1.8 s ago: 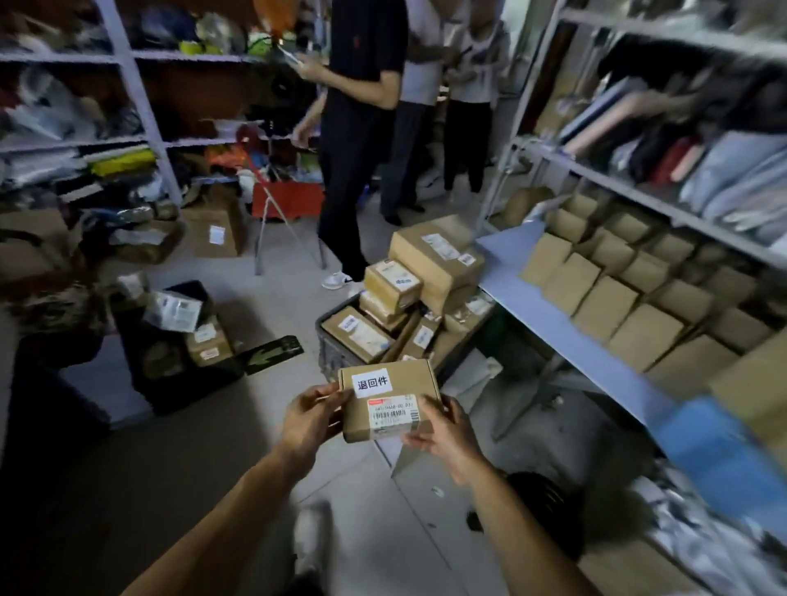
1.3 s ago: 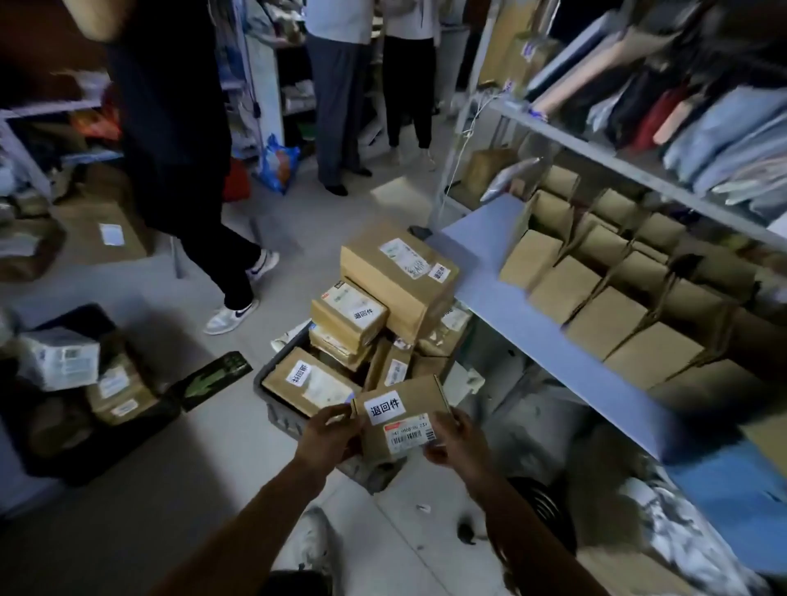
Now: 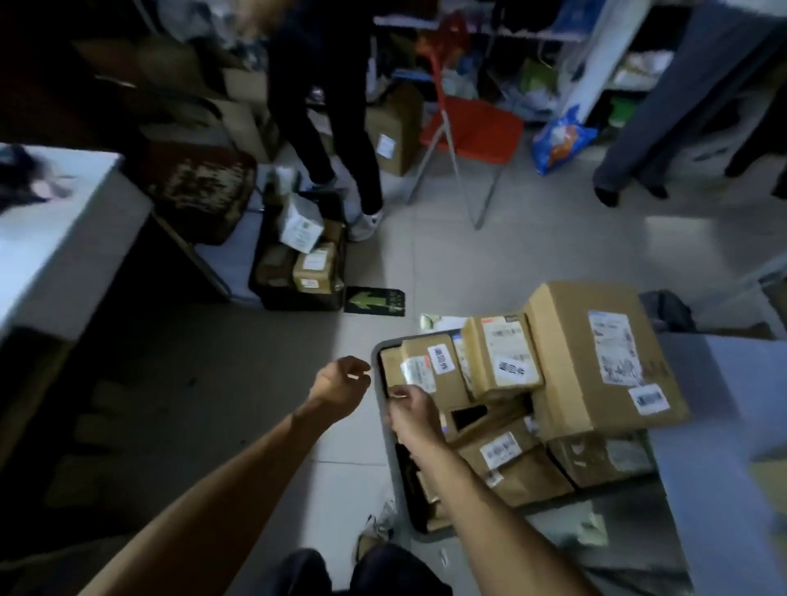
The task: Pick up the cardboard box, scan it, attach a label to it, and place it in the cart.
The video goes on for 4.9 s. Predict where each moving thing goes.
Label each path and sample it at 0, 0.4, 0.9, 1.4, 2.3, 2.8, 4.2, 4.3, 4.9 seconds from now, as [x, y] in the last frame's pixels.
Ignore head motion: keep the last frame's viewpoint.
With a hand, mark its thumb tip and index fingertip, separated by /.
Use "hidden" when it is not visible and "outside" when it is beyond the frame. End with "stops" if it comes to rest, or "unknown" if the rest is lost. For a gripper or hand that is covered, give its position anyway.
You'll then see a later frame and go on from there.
left hand: [365, 378]/[369, 371] outside unknown
right hand: [386, 405]/[385, 397] [12, 566]/[16, 535] outside unknown

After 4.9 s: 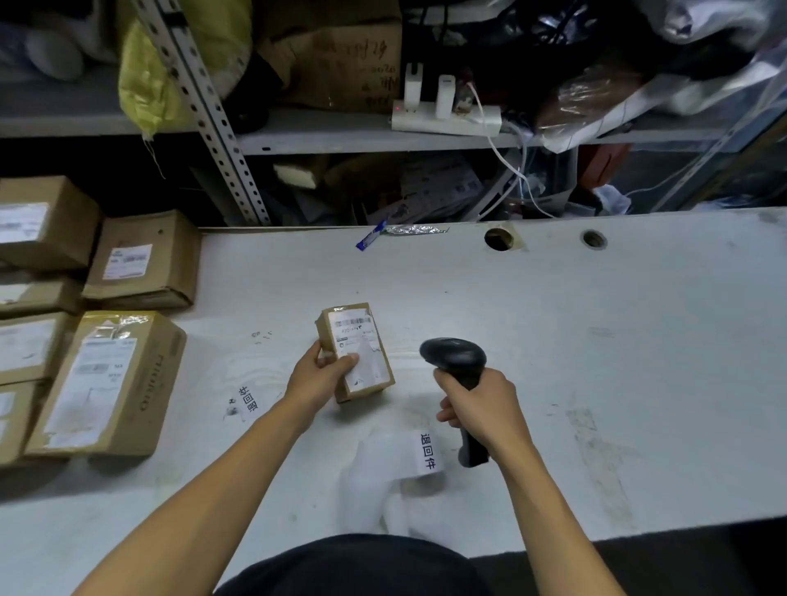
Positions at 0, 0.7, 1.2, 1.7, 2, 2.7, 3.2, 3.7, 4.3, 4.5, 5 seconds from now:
small narrow cardboard box: [355, 351] [349, 358] [349, 358] [349, 358] [349, 358] [349, 358] [349, 358] [349, 358] [403, 358] [520, 398] outside
black handheld barcode scanner: [461, 375] [495, 436] [496, 423] stops
roll of white labels with trailing backing: [418, 453] [419, 451] [416, 425] [423, 417] [419, 423] [412, 446] [404, 452] stops
white sticker with Chinese characters: hidden hidden hidden hidden hidden [349, 391] [347, 416] [350, 386] [396, 389] [510, 445] outside
left hand: [353, 355]/[339, 338] [429, 474]/[423, 434] [422, 468]/[405, 378] [409, 431]/[411, 410] [401, 429]/[406, 417] [332, 385]/[339, 386] [348, 415]/[358, 406] [351, 386]/[338, 365] [376, 365]/[379, 340] [478, 400]/[487, 370] outside
right hand: [441, 372]/[444, 393] [501, 434]/[515, 454] [422, 420]/[421, 407] [417, 417]/[428, 401] [413, 418]/[425, 406] [399, 446]/[423, 427] [360, 402]/[352, 395] [361, 379]/[371, 387] [434, 396]/[423, 389] [541, 451]/[533, 443] outside

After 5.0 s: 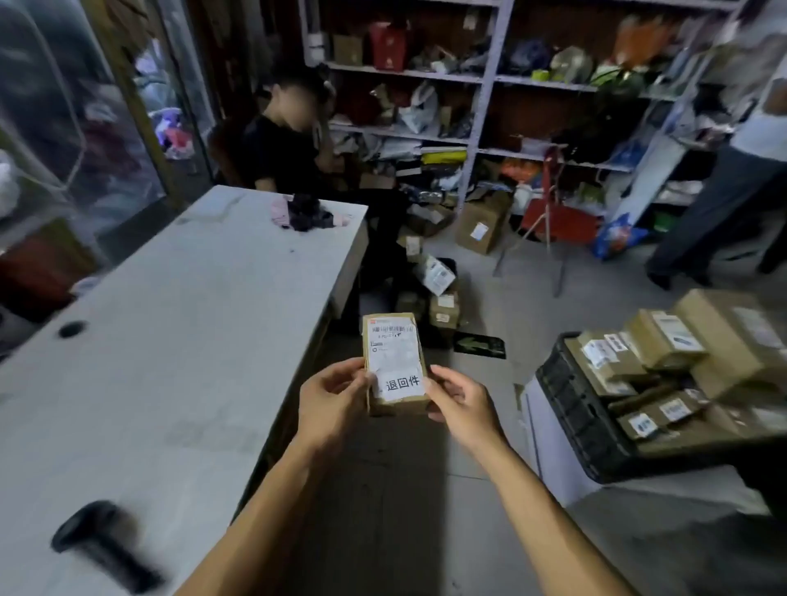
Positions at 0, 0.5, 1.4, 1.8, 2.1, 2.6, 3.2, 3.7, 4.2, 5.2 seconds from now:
small narrow cardboard box: [395, 362] [629, 379] [648, 319] [645, 321] [651, 314] hidden hidden hidden hidden hidden
black handheld barcode scanner: [101, 541] [101, 541] [101, 541] [101, 541] [101, 541] [101, 541] [101, 541] [101, 541] [101, 541] outside
white sticker with Chinese characters: [401, 383] [634, 393] [660, 329] [657, 331] [662, 326] hidden hidden hidden hidden hidden
left hand: [371, 376]/[371, 364] [597, 380]/[592, 372] [630, 335]/[621, 331] [625, 337]/[620, 334] [597, 312]/[605, 306] [422, 350]/[408, 344] outside unknown
right hand: [424, 380]/[427, 365] [642, 407]/[649, 399] [660, 344]/[667, 346] [656, 348]/[657, 350] [615, 311]/[617, 311] [454, 336]/[444, 318] outside unknown

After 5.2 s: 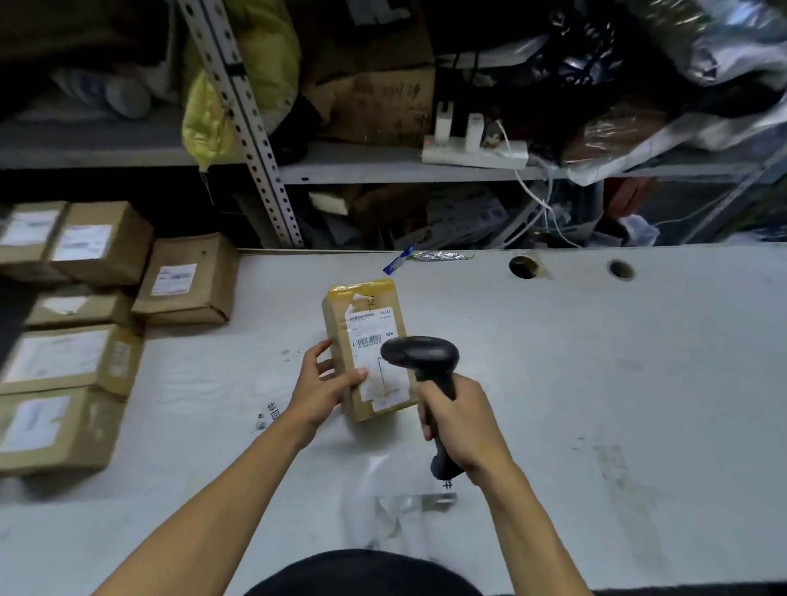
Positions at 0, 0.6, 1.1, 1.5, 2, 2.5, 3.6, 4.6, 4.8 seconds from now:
long cardboard box with yellow tape: [369, 349] [350, 344] [350, 347] [342, 340] [335, 338] [336, 341] [323, 340] stops
black handheld barcode scanner: [430, 377] [423, 371] [427, 381] [427, 373] [433, 371] [434, 373] [519, 461] stops
roll of white labels with trailing backing: [433, 484] [433, 484] [433, 484] [433, 484] [433, 484] [433, 484] [439, 472] [418, 431] [416, 433]
left hand: [364, 369]/[334, 339] [341, 361]/[315, 343] [338, 361]/[317, 345] [332, 357]/[308, 336] [325, 355]/[302, 333] [326, 358]/[303, 337] [457, 494]/[452, 436] [392, 424]/[401, 421] [406, 442]/[402, 419]
right hand: [420, 388]/[426, 410] [410, 385]/[423, 409] [410, 396]/[421, 421] [408, 390]/[418, 412] [417, 391]/[428, 411] [419, 394]/[432, 418] [507, 462]/[540, 468] [415, 422]/[421, 416] [409, 424]/[422, 418]

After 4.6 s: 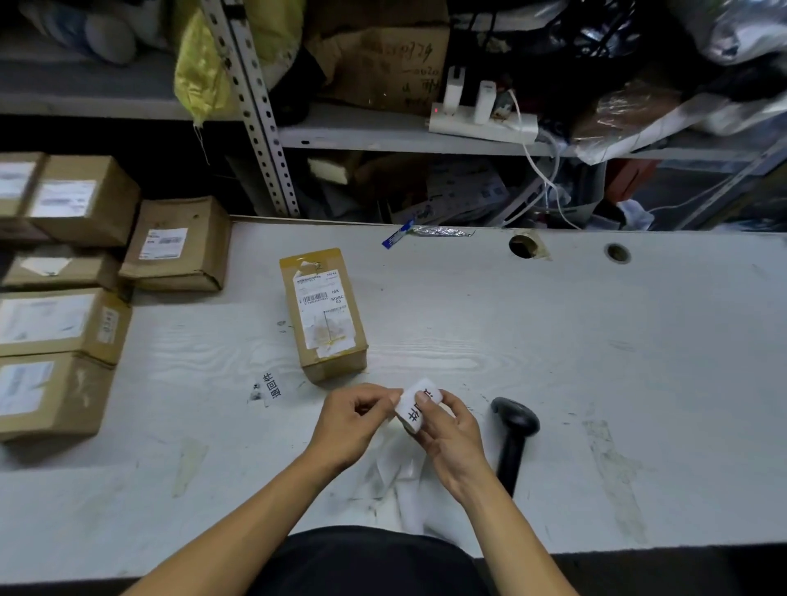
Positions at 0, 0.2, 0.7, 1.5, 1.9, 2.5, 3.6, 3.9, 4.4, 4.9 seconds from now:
long cardboard box with yellow tape: [323, 313] [323, 313] [323, 313] [323, 313] [319, 303] [451, 331] hidden hidden outside hidden
roll of white labels with trailing backing: [418, 404] [416, 407] [420, 419] [415, 429] stops
white sticker with Chinese characters: hidden hidden [372, 377] [336, 351] [317, 335] [418, 357] outside outside outside outside
left hand: [395, 396]/[404, 394] [409, 414]/[404, 392] [357, 370]/[364, 371] [338, 362]/[316, 324] [314, 333]/[299, 297] [399, 320]/[419, 319] unknown
right hand: [418, 395]/[421, 390] [413, 397]/[423, 391] [412, 416]/[408, 411] [340, 357]/[351, 348] [336, 328]/[354, 321] [483, 387]/[487, 373] unknown

